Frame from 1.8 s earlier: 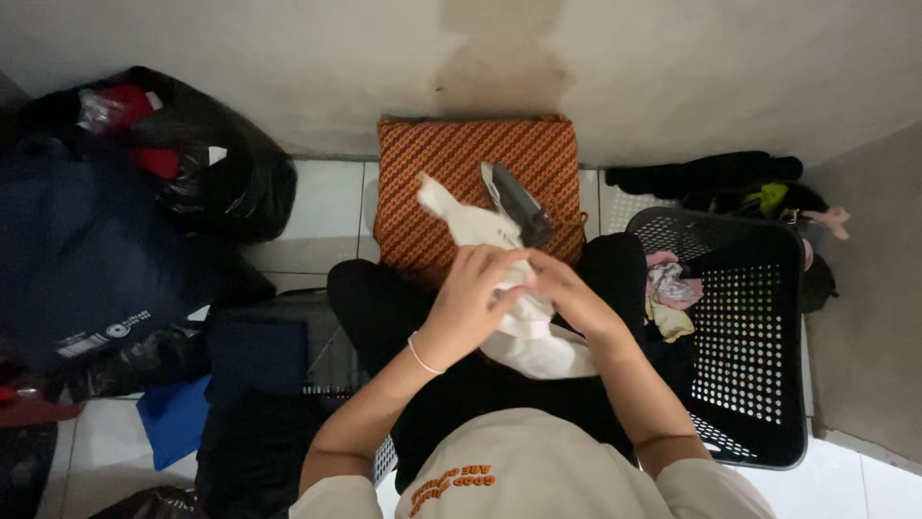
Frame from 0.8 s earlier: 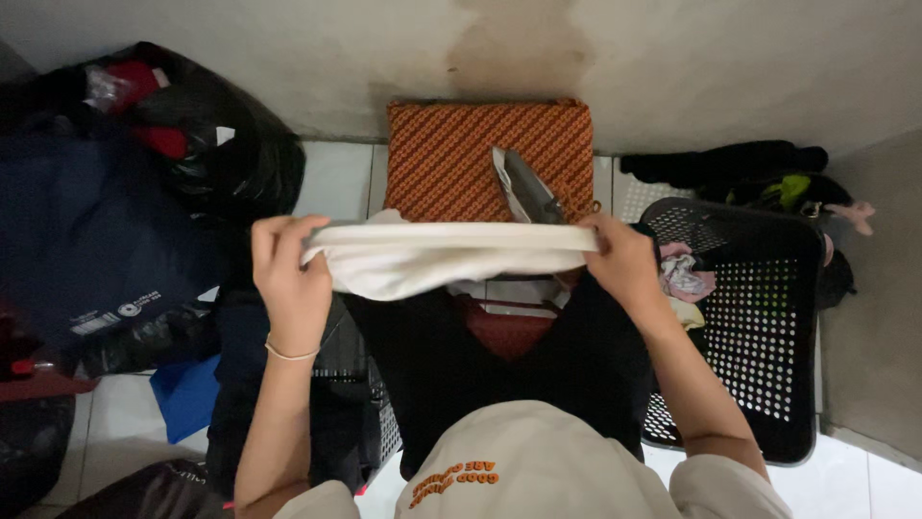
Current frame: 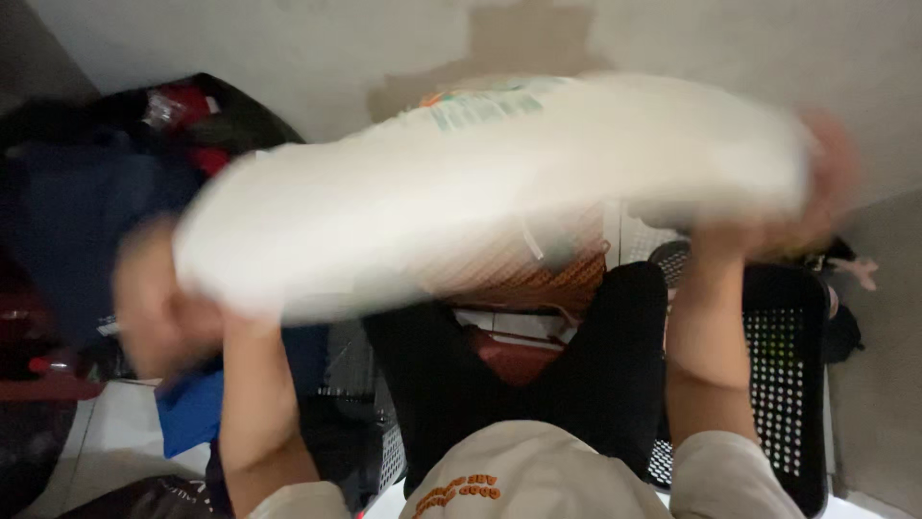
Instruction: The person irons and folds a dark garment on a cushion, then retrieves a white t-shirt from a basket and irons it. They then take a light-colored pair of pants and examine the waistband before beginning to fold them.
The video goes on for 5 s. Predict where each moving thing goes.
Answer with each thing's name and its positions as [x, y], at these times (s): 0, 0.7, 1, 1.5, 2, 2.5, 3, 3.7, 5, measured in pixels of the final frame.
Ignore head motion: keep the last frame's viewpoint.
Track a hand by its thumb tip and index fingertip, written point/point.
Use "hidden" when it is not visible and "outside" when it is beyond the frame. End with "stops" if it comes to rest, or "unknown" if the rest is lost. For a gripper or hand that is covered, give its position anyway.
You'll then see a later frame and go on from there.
white printed t-shirt: [483, 180] [464, 223] [465, 103] [458, 244] [461, 242] [465, 269] [453, 167] [448, 243] [455, 281]
left hand: [280, 206]/[265, 178] [331, 210]/[326, 177] [264, 138]/[235, 85] [379, 309]/[373, 299] [373, 305]/[365, 311] [300, 294]/[285, 290] [260, 232]/[231, 210] [388, 312]/[391, 300] [310, 320]/[304, 325]
right hand: [662, 118]/[659, 92] [598, 181]/[580, 168] [664, 69]/[650, 42] [563, 285]/[549, 275] [568, 279]/[563, 268] [636, 240]/[641, 232] [658, 109]/[656, 90] [542, 273]/[533, 267] [601, 262]/[610, 257]

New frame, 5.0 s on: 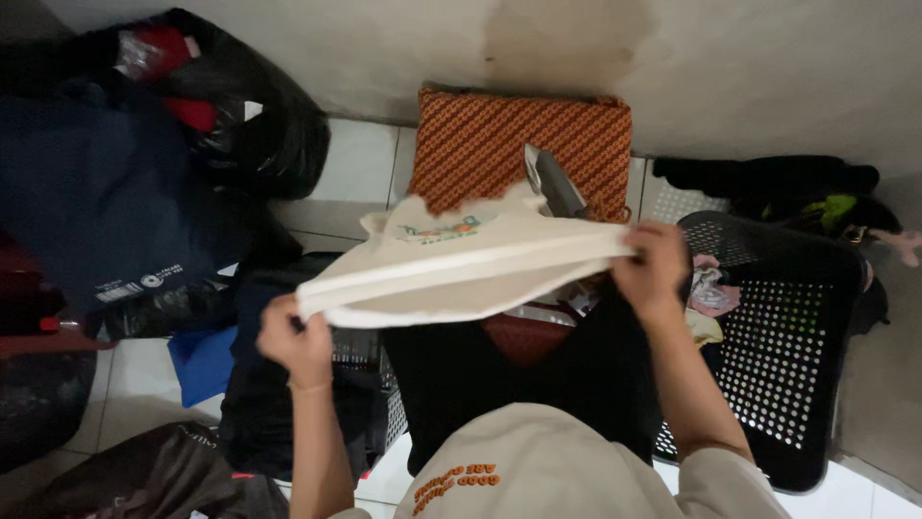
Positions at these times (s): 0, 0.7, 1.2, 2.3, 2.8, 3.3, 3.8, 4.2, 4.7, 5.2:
white printed t-shirt: [461, 262] [443, 141] [461, 267] [411, 154] [454, 180] [458, 175] stops
grey clothes iron: [555, 183] [555, 183] [555, 183] [555, 183] [537, 188] [549, 195] [582, 154] [590, 140] [584, 137] [593, 128]
left hand: [308, 299]/[302, 305] [321, 286]/[323, 259] [348, 311]/[356, 283] [209, 261]/[206, 248] [420, 252]/[421, 245] [465, 256]/[461, 242] [472, 252]/[469, 242] [466, 263]/[470, 254] [466, 257]/[470, 250] [474, 256]/[475, 248]
right hand: [621, 244]/[632, 241] [618, 246]/[613, 237] [581, 279]/[564, 273] [627, 44]/[621, 38] [541, 185]/[556, 161] [545, 174]/[558, 177] [568, 141]/[598, 121] [573, 130]/[591, 108] [566, 132]/[566, 109] [506, 191]/[508, 165]

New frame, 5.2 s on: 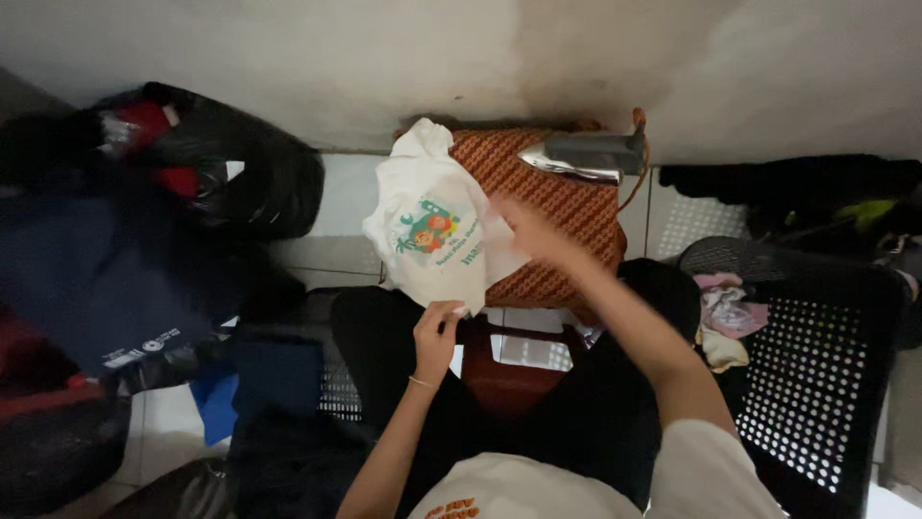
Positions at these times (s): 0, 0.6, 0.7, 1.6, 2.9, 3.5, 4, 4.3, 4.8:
white printed t-shirt: [436, 223] [419, 271] [426, 294] [446, 357] [447, 400] [498, 362] [457, 371] [418, 358] [363, 384]
left hand: [455, 311]/[455, 303] [430, 333]/[422, 318] [404, 332]/[406, 314] [269, 357]/[268, 353] [404, 423]/[391, 348] [439, 363]/[440, 343] [374, 339]/[359, 316] [277, 338]/[269, 328] [372, 396]/[362, 382]
right hand: [482, 242]/[482, 212] [448, 349]/[427, 351] [457, 365]/[437, 372] [688, 315]/[698, 312] [490, 393]/[492, 381] [536, 364]/[539, 355] [560, 363]/[568, 325] [653, 352]/[645, 344] [444, 390]/[432, 347]

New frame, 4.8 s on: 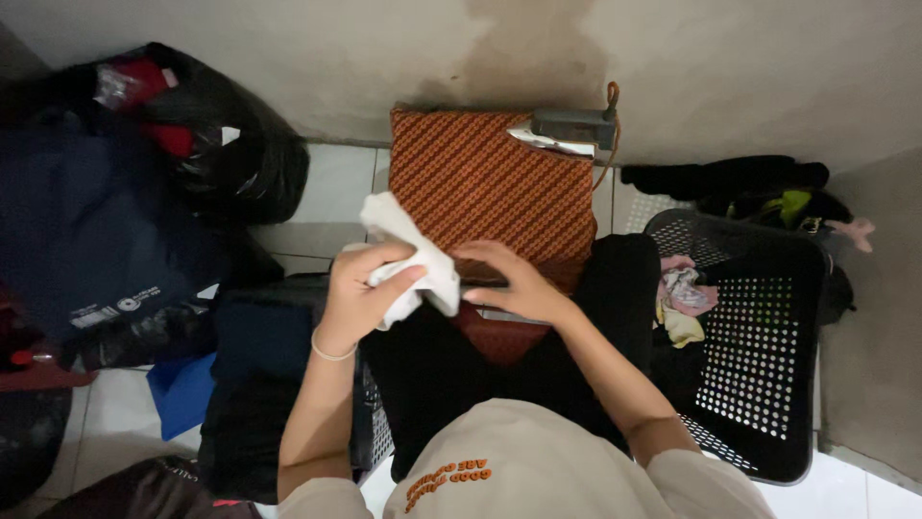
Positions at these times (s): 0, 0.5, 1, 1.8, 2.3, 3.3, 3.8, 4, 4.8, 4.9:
white printed t-shirt: [411, 259] [406, 262] [460, 217] [493, 287] [497, 101] [494, 188] [495, 190] [498, 188] [486, 179] [483, 177]
grey clothes iron: [565, 131] [565, 131] [565, 131] [565, 131] [565, 131] [565, 131] [565, 131] [565, 131] [571, 52] [572, 54]
left hand: [418, 271]/[410, 259] [328, 227]/[321, 222] [315, 136]/[305, 138] [365, 288]/[376, 276] [310, 153]/[315, 147] [438, 286]/[437, 280] [445, 276]/[440, 252] [441, 273]/[440, 250] [435, 273]/[431, 246] [434, 277]/[431, 246]
right hand: [468, 297]/[459, 257] [540, 276]/[539, 269] [616, 166]/[630, 162] [645, 273]/[621, 258] [678, 132]/[666, 121] [572, 246]/[597, 228] [576, 257]/[591, 252] [592, 255]/[600, 246] [577, 135]/[576, 107] [575, 133]/[576, 111]

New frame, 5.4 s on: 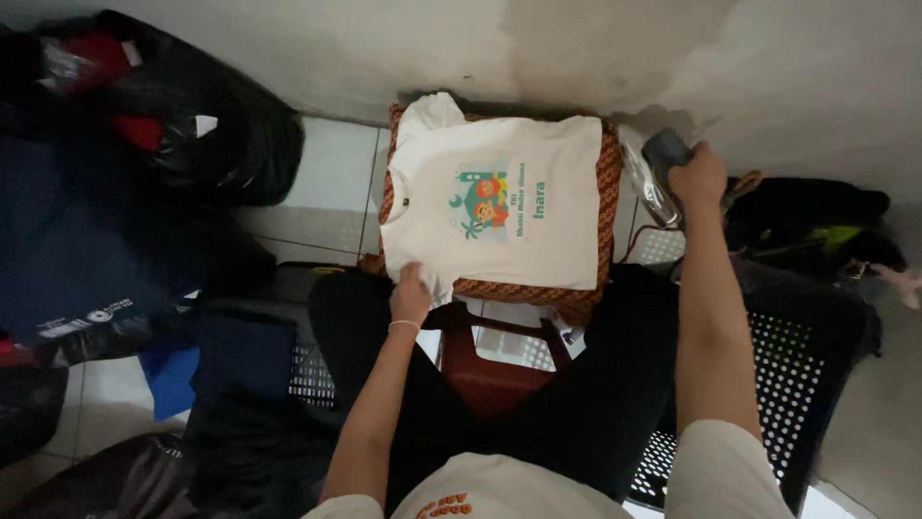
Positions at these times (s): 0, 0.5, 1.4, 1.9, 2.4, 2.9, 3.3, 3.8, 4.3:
grey clothes iron: [660, 176] [523, 242] [552, 244] [578, 204] [476, 168] [488, 245] [544, 245] [585, 204] [564, 182]
left hand: [422, 286]/[420, 267] [398, 264]/[382, 256] [405, 269]/[382, 260] [405, 266]/[376, 258] [412, 266]/[393, 261] [408, 264]/[387, 258] [404, 263]/[390, 255] [411, 265]/[388, 256] [410, 267]/[394, 262]
right hand: [674, 166]/[690, 152] [499, 256]/[505, 234] [540, 270]/[547, 250] [576, 197]/[603, 193] [467, 178]/[482, 164] [480, 283]/[489, 261] [537, 269]/[557, 252] [585, 195]/[615, 203] [550, 181]/[582, 181]

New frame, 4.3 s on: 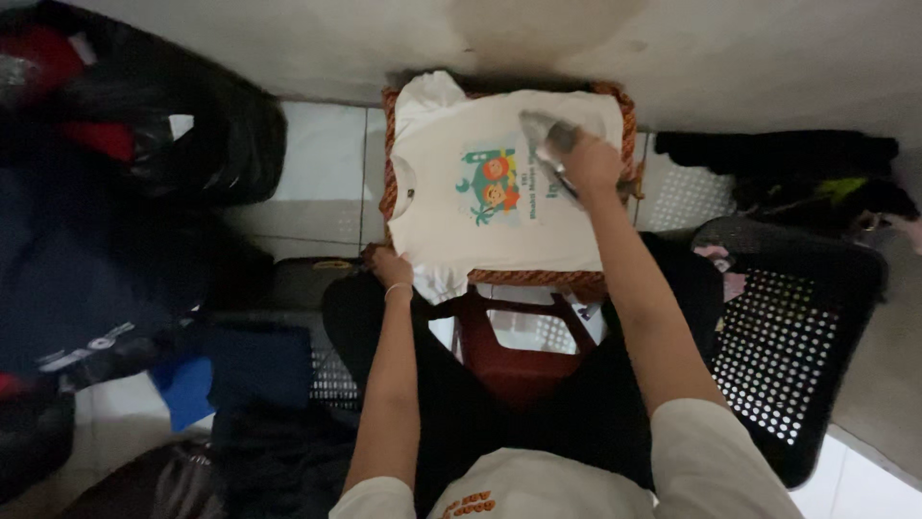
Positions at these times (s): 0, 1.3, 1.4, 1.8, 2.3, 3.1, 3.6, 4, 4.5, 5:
grey clothes iron: [566, 154] [466, 150] [473, 140] [478, 144] [518, 242] [563, 234] [571, 222] [624, 123] [602, 133] [602, 135]
left hand: [405, 250]/[388, 246] [410, 247]/[387, 240] [413, 248]/[389, 241] [410, 250]/[390, 245] [407, 246]/[389, 243] [404, 243]/[393, 240] [410, 252]/[389, 242] [412, 257]/[392, 243] [413, 258]/[388, 243] [418, 267]/[392, 244]
right hand: [547, 145]/[581, 140] [439, 159]/[454, 135] [439, 141]/[462, 126] [447, 157]/[469, 139] [497, 270]/[507, 243] [539, 248]/[558, 226] [558, 222]/[577, 198] [641, 135]/[655, 125] [611, 158]/[623, 151] [602, 188]/[637, 156]

